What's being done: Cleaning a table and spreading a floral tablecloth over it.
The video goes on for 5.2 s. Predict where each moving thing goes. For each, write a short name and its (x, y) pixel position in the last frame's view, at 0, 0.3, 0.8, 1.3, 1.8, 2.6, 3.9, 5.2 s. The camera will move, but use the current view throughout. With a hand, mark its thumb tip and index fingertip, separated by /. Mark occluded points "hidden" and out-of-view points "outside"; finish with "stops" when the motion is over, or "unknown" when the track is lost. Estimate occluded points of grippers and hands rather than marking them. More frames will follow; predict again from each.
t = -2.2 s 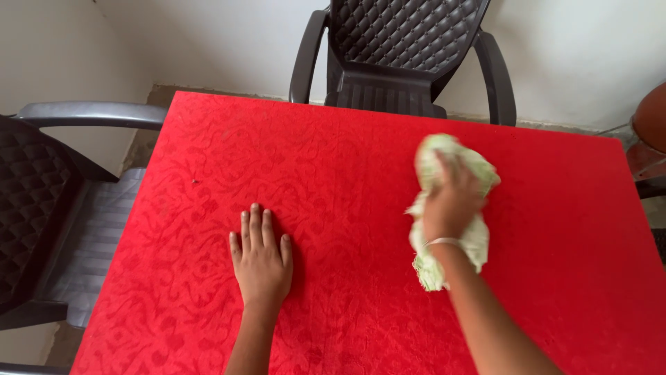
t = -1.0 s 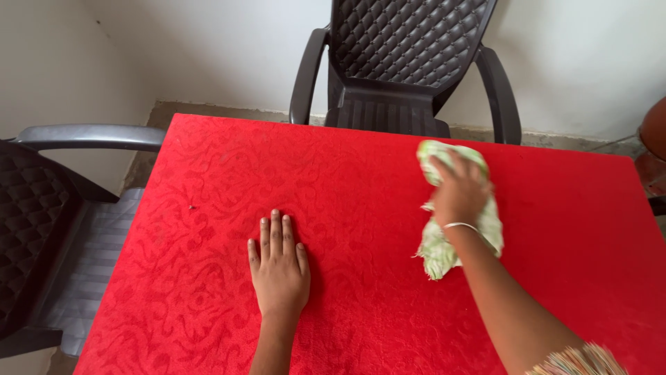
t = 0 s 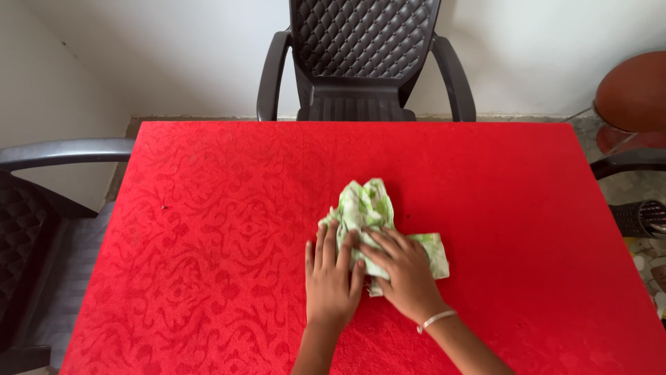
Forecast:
green and white wiping cloth: (375, 233) (376, 281) (349, 273) (259, 324) outside outside (401, 276) outside
left hand: (358, 257)/(350, 229) (370, 303)/(362, 261) (322, 268)/(320, 246) (231, 342)/(224, 315) outside outside (410, 291)/(394, 261) outside
right hand: (373, 275)/(360, 242) (373, 332)/(366, 302) (324, 308)/(320, 276) (236, 372)/(230, 336) outside outside (405, 306)/(407, 291) outside

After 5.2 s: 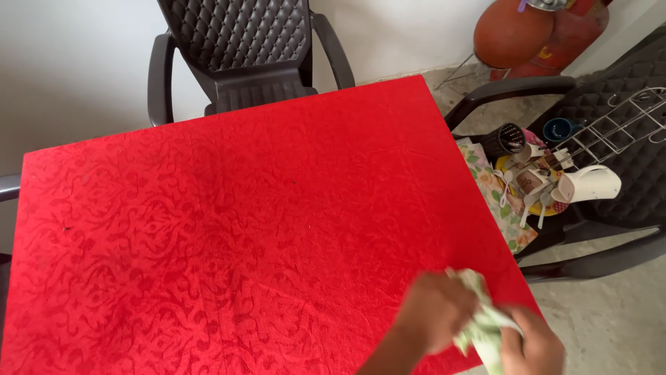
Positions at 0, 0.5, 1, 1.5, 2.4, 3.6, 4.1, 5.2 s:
green and white wiping cloth: (481, 321) (359, 261) (433, 339) (412, 286) (596, 255) (610, 242) (621, 249) (626, 233)
left hand: (472, 309)/(464, 312) (350, 274)/(344, 258) (393, 323)/(383, 330) (404, 263)/(422, 272) (620, 232)/(614, 230) (621, 262)/(624, 233) (621, 257)/(627, 236) (511, 214)/(513, 195)
right hand: (511, 325)/(501, 305) (353, 304)/(354, 286) (455, 348)/(455, 349) (417, 277)/(425, 263) (619, 260)/(643, 236) (621, 249)/(628, 227) (610, 254)/(625, 225) (525, 203)/(525, 182)

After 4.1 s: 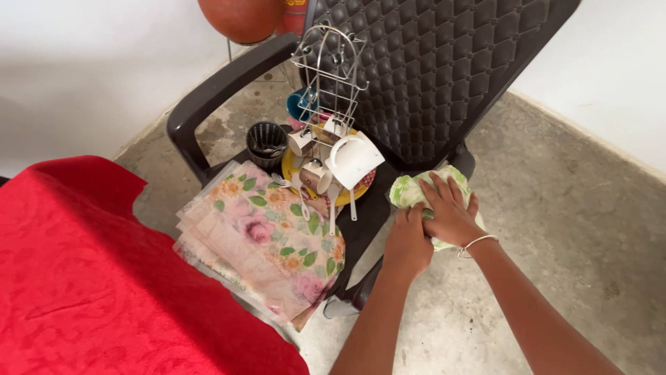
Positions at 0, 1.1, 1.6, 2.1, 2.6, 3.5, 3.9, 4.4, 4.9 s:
green and white wiping cloth: (437, 203) (448, 184) stops
floral plastic tablecloth: (263, 240) (263, 240) (263, 240) (263, 240) (263, 240) (263, 240) (263, 240) (263, 219) (206, 259)
white plastic forks and spoon: (296, 192) (296, 192) (290, 178) (287, 176) (295, 168) (291, 174) stops
left hand: (423, 235)/(420, 203) (331, 217)/(325, 192) (314, 187)/(294, 173) (308, 184)/(297, 175) (297, 171)/(274, 151) (266, 183)/(224, 179) (238, 202)/(202, 237) (220, 191)/(216, 205) (171, 191)/(160, 201)
right hand: (422, 226)/(421, 182) (333, 201)/(322, 177) (317, 211)/(318, 181) (317, 204)/(318, 185) (320, 197)/(320, 186) (290, 207)/(281, 190) (293, 203)/(284, 191) (264, 240)/(268, 198) (233, 238)/(232, 228)

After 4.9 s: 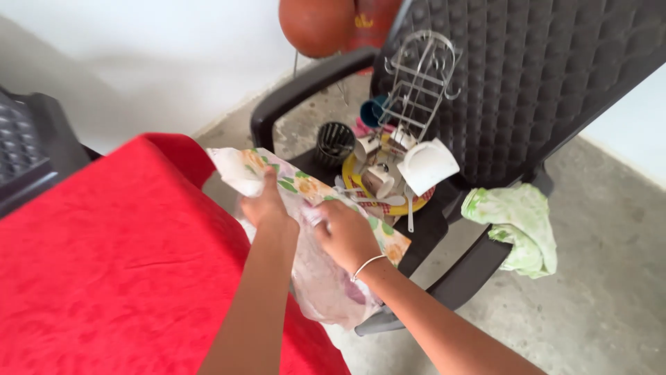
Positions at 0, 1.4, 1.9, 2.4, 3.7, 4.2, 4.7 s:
floral plastic tablecloth: (310, 231) (116, 346) outside outside outside outside outside
left hand: (271, 168)/(255, 178) (6, 286)/(42, 281) outside outside outside outside outside
right hand: (321, 222)/(320, 213) (115, 352)/(131, 340) outside outside (203, 290)/(207, 271) outside outside

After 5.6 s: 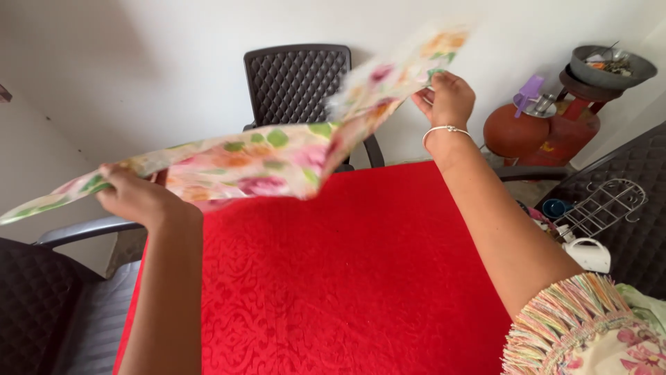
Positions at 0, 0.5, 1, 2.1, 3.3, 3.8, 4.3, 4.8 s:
floral plastic tablecloth: (302, 156) (289, 153) (304, 264) (308, 275) (320, 280) (312, 272) (299, 271) (310, 270)
left hand: (102, 169)/(110, 164) outside/(7, 171) (174, 199)/(137, 214) (299, 290)/(278, 269) (140, 335)/(124, 337) (168, 293)/(178, 296) (207, 329)/(171, 324) (173, 312)/(149, 320)
right hand: (435, 73)/(432, 72) (526, 23)/(516, 50) (410, 145)/(415, 151) (380, 275)/(388, 249) outside/(169, 332) (173, 301)/(175, 291) (261, 231)/(269, 237) (309, 224)/(318, 223)

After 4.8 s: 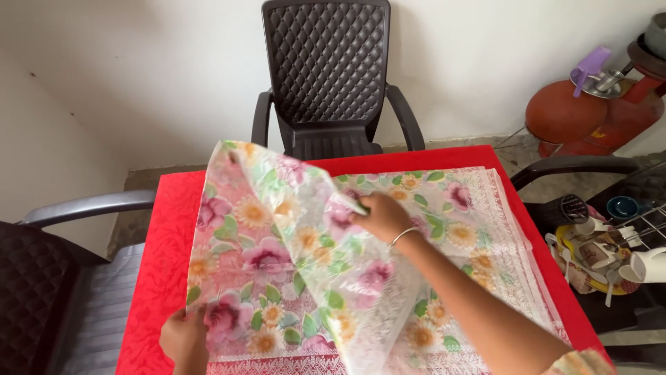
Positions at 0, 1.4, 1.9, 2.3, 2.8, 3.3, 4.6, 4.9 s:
floral plastic tablecloth: (349, 266) (337, 135) (339, 110) (351, 207) (342, 227) (346, 246) (355, 264) (355, 271)
left hand: (202, 306)/(176, 313) (146, 121)/(136, 122) (151, 221)/(145, 216) unknown
right hand: (351, 217)/(360, 215) (495, 26)/(486, 30) (545, 3)/outside (519, 241)/(536, 235) (522, 281)/(505, 264) (500, 307)/(556, 321) outside/(317, 349) (322, 373)/(318, 370)

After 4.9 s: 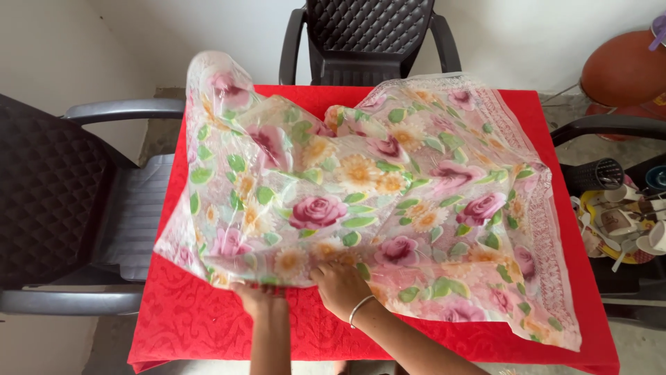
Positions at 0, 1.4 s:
floral plastic tablecloth: (364, 206) (349, 228)
left hand: (231, 286)/(253, 271) (177, 355)/outside
right hand: (323, 285)/(320, 282) (299, 332)/(280, 305)

